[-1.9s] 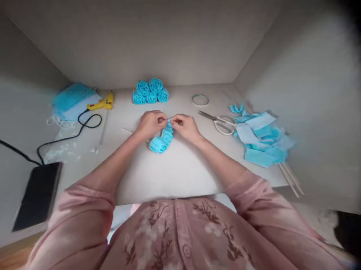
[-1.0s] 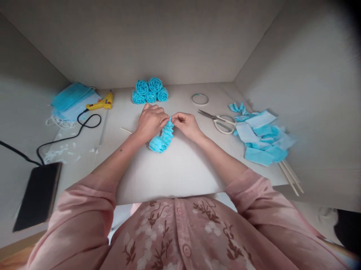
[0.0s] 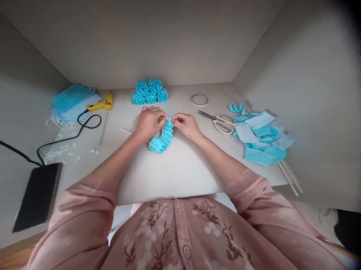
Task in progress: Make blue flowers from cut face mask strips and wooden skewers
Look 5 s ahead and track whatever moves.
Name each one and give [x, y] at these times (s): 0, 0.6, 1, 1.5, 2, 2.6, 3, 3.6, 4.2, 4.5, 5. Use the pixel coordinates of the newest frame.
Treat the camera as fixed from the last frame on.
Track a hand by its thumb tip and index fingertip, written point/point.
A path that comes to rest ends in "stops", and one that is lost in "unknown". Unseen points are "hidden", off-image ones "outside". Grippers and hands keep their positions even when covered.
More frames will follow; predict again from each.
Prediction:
blue mask-strip flower on a wooden skewer: [161, 140] [163, 138] [163, 137] [162, 137] [162, 137] [165, 136] [165, 136] [172, 129] [174, 130] stops
left hand: [163, 118]/[165, 120] [103, 110]/[105, 110] [56, 124]/[44, 132] [66, 122]/[45, 134] [126, 136]/[132, 133] [151, 135]/[152, 137] [153, 136]/[153, 138] [160, 130]/[158, 132] [161, 134]/[157, 136] stops
right hand: [171, 120]/[170, 123] [175, 119]/[173, 120] [175, 119]/[173, 120] [175, 119]/[173, 120] [176, 117]/[174, 119] [176, 113]/[172, 115] [175, 126]/[170, 115] [185, 116]/[185, 115] [187, 116]/[182, 118] [185, 117]/[179, 118] [182, 120]/[176, 121]

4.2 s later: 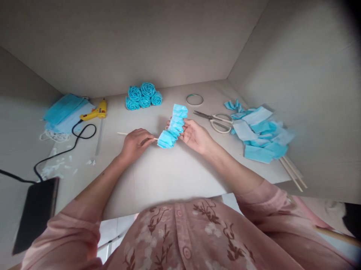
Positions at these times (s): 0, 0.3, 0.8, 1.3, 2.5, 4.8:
blue mask-strip flower on a wooden skewer: [170, 134] [170, 135] [169, 136] [168, 136] [167, 138] [162, 138]
left hand: [157, 139]/[154, 142] [157, 140]/[154, 142] [157, 140]/[155, 142] [157, 140]/[155, 142] [155, 138]/[156, 134] [152, 137]/[155, 133]
right hand: [182, 119]/[176, 121] [180, 120]/[174, 122] [177, 123]/[171, 125] [174, 127]/[171, 130] [171, 130]/[172, 135] [167, 134]/[163, 137]

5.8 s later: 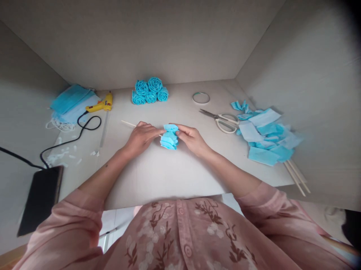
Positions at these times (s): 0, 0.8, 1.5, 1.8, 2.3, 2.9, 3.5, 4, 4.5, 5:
left hand: [158, 135]/[166, 132] [160, 135]/[161, 136] [157, 132]/[160, 127] [158, 133]/[162, 127] [158, 135]/[162, 133] [157, 137]/[167, 139] [158, 137]/[166, 141] [159, 136]/[162, 139] [159, 137]/[167, 140] [159, 136]/[165, 135]
right hand: [175, 132]/[167, 125] [175, 134]/[165, 128] [175, 135]/[164, 129] [175, 135]/[163, 130] [173, 133]/[166, 126] [170, 140]/[166, 132] [171, 140]/[170, 137] [173, 141]/[172, 139] [175, 140]/[168, 134] [176, 138]/[167, 129]

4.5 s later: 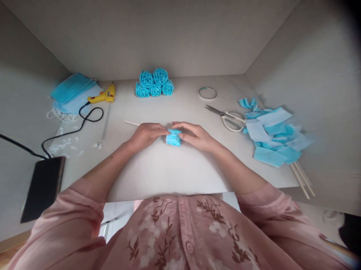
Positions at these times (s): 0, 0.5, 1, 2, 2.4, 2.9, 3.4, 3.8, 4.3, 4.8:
blue mask-strip flower on a wooden skewer: [173, 138] [173, 135] [173, 136] [173, 140] [175, 140] [170, 122] [187, 116] [197, 112] [201, 109] [199, 110]
left hand: [162, 132]/[170, 135] [163, 131]/[169, 130] [164, 132]/[169, 132] [166, 135]/[170, 136] [168, 135]/[170, 137] [161, 121]/[160, 121] [176, 124]/[176, 118] [186, 120]/[184, 120] [151, 113]/[149, 117] [89, 125]/[80, 116]
right hand: [179, 135]/[172, 129] [180, 134]/[172, 124] [181, 131]/[173, 127] [178, 137]/[172, 136] [178, 136]/[176, 138] [185, 135]/[182, 100] [189, 123]/[185, 100] [198, 112]/[195, 101] [204, 106]/[198, 106] [211, 98]/[197, 107]

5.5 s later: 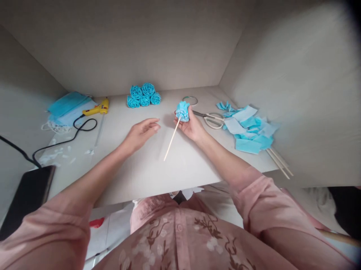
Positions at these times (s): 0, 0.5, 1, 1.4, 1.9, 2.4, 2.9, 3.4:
blue mask-strip flower on a wooden skewer: [182, 113] [180, 114] [185, 107] [189, 107] [187, 108] [183, 110] [182, 107] [167, 117]
left hand: [158, 128]/[158, 121] [176, 123]/[174, 125] [177, 125]/[178, 127] [167, 121]/[164, 123] [161, 130]/[161, 129] [64, 136]/[71, 134] [163, 134]/[161, 121] [165, 120]/[166, 122]
right hand: [189, 101]/[179, 109] [186, 107]/[180, 99] [190, 104]/[182, 103] [194, 100]/[186, 105] [192, 100]/[183, 106] [186, 103]/[180, 108] [186, 109]/[179, 97] [168, 139]/[175, 92]

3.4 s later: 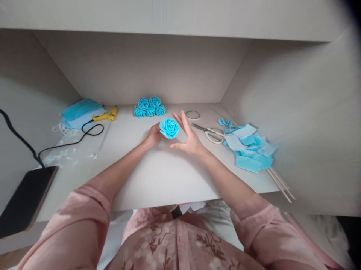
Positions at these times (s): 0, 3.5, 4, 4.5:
blue mask-strip flower on a wooden skewer: [169, 128] [164, 129] [176, 125] [177, 124]
left hand: [168, 131]/[168, 133] [172, 127]/[175, 123] [168, 127]/[170, 126] [167, 126]/[169, 129]
right hand: [169, 150]/[179, 107] [176, 145]/[181, 111] [166, 132]/[171, 120] [169, 138]/[178, 110]

